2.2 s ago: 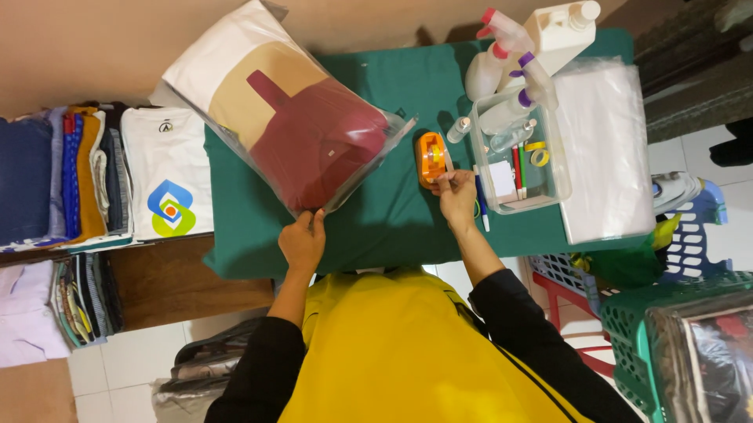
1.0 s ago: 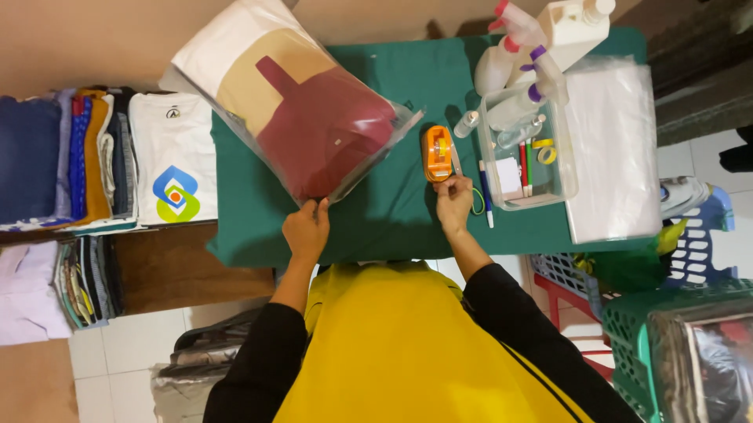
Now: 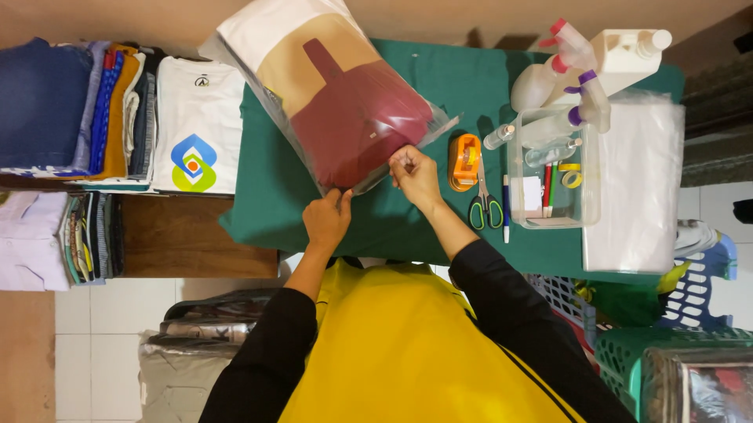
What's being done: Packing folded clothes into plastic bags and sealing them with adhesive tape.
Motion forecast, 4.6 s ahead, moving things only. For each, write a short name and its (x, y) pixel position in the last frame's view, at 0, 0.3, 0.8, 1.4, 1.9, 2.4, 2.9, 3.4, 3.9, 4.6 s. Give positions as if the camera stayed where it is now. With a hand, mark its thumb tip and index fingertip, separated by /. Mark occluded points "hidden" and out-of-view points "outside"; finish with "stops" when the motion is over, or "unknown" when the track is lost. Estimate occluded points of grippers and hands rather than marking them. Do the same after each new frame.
transparent ruler: (392, 163) (390, 163) (397, 161) (389, 162) (389, 163) (388, 164) (393, 161) (399, 157) (407, 157) (405, 154)
right hand: (391, 159)/(392, 162) (391, 162)/(391, 163) (400, 170)/(400, 158) (393, 164)/(397, 161) (390, 165)/(393, 160) (390, 160)/(390, 157) (396, 170)/(396, 155) (400, 170)/(402, 164) (485, 200)/(483, 195) (602, 196)/(600, 191)

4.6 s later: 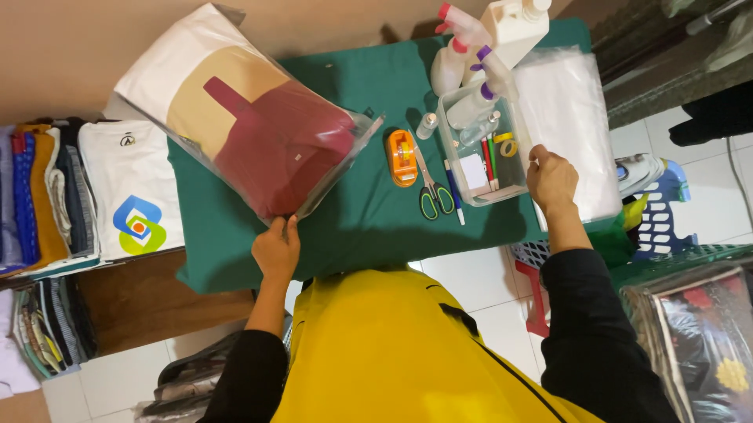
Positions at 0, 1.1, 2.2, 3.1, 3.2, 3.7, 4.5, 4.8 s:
right hand: (535, 165)/(532, 161) (539, 164)/(552, 155) (411, 168)/(413, 172) (411, 188)/(410, 191) (410, 188)/(409, 193) (351, 191)/(351, 191) (323, 175)/(329, 178) (326, 175)/(336, 181)

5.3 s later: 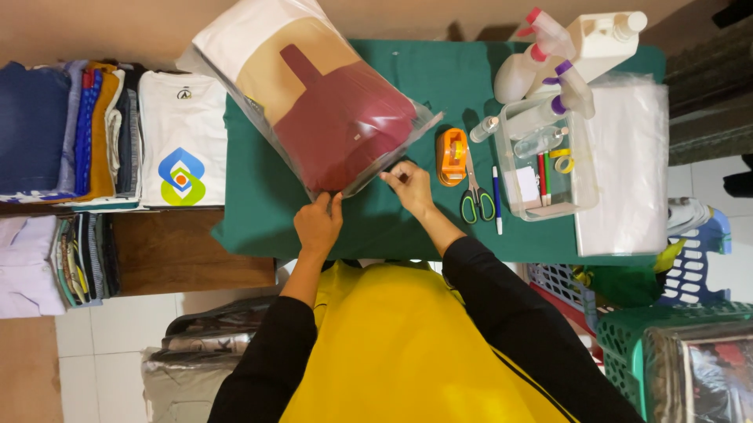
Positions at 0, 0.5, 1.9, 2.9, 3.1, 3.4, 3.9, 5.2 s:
right hand: (382, 174)/(393, 179) (392, 179)/(406, 183) (458, 183)/(456, 186) (353, 189)/(356, 188) (350, 185)/(352, 184) (351, 184)/(352, 184) (353, 179)/(365, 188) (459, 168)/(457, 171)

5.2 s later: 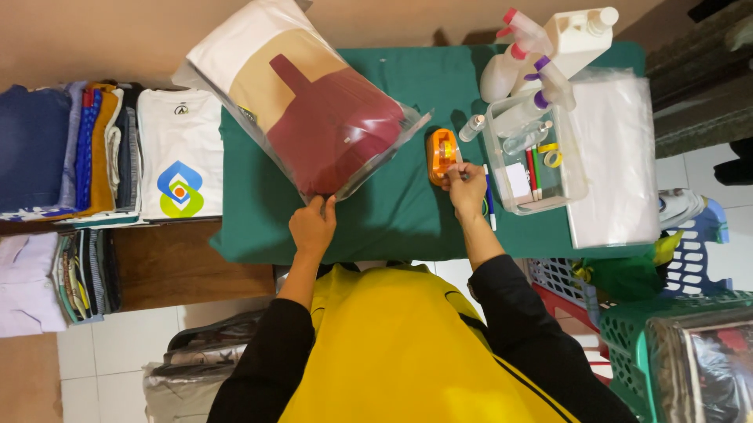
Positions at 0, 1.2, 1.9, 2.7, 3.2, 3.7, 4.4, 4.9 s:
clear plastic bag of folded clothes with maroon, tan and white shirt: (302, 100) (298, 100) (298, 100) (297, 100) (296, 100) (290, 100) (277, 104) (285, 108)
transparent ruler: (384, 157) (377, 162) (365, 172) (365, 171) (364, 172) (350, 177) (328, 192) (330, 195)
left hand: (333, 197)/(323, 210) (326, 199)/(315, 213) (313, 200)/(302, 215) (313, 200)/(303, 215) (311, 199)/(300, 213) (297, 200)/(283, 215) (263, 208)/(250, 217) (242, 223)/(243, 220)
right hand: (449, 168)/(448, 170) (436, 188)/(434, 190) (383, 158)/(383, 158) (381, 153)/(384, 154) (378, 156)/(389, 161) (370, 163)/(386, 172) (386, 176)/(386, 171) (393, 179)/(390, 175)

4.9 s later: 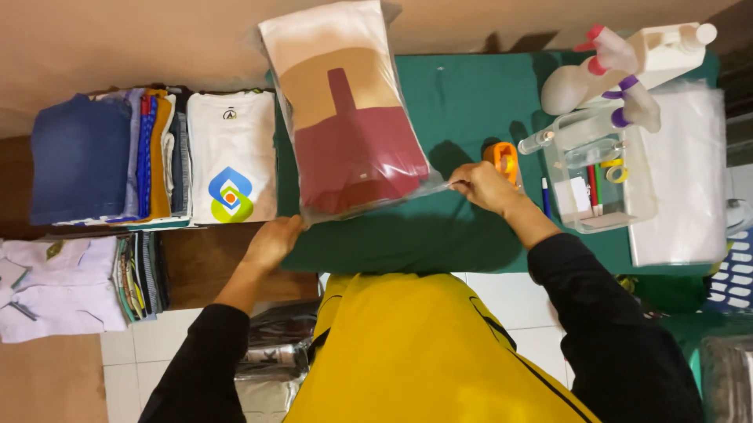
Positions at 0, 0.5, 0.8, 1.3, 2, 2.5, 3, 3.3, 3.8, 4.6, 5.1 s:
clear plastic bag of folded clothes with maroon, tan and white shirt: (345, 114) (337, 115) (339, 115) (337, 110) (332, 116) (337, 120) (341, 124) (344, 166) (343, 161) (327, 158) (340, 171)
transparent ruler: (382, 201) (440, 196) (427, 198) (478, 142) (441, 147) stops
left hand: (299, 228)/(299, 225) (271, 223)/(274, 220) (274, 218)/(276, 217) (271, 203)/(267, 177) (317, 221)/(304, 163) (321, 200)/(282, 152) (310, 155)/(302, 153) (308, 188)/(303, 180) (317, 110)/(302, 114) (326, 166)/(301, 126) (239, 176)/(256, 176)
right hand: (453, 188)/(451, 184) (503, 190)/(504, 188) (490, 198)/(490, 194) (510, 222)/(509, 216) (377, 211)/(384, 160) (365, 161)/(401, 124) (374, 178)/(391, 150) (367, 232)/(394, 193) (373, 139)/(398, 127) (400, 124)/(431, 104) (418, 122)/(414, 133)

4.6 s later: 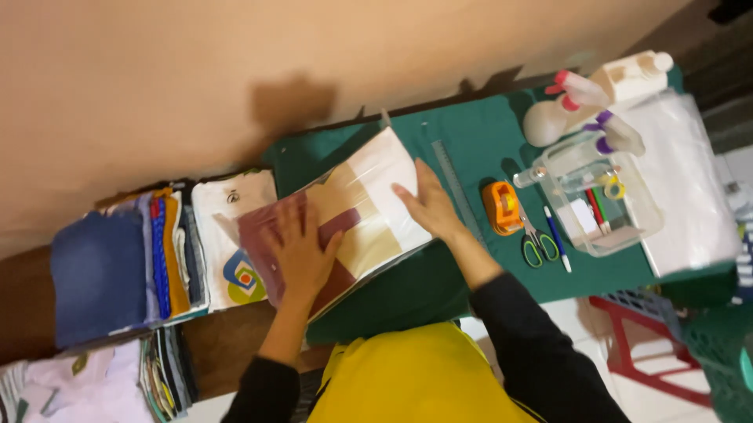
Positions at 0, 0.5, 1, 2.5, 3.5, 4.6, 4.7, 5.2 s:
clear plastic bag of folded clothes with maroon, tan and white shirt: (338, 223) (348, 228) (310, 263) (387, 254) (389, 249) stops
left hand: (340, 234)/(310, 201) (252, 252)/(266, 246) (209, 282)/(211, 267) (348, 105)/(351, 102) (363, 146)/(360, 135) (336, 141)/(346, 134) (339, 139)/(350, 133) (357, 117)/(358, 113)
right hand: (405, 184)/(430, 158) (419, 175)/(414, 182) (409, 219)/(384, 228) (360, 145)/(361, 140) (355, 104)/(353, 102) (372, 164)/(361, 143) (362, 146)/(358, 138) (382, 87)/(377, 84)

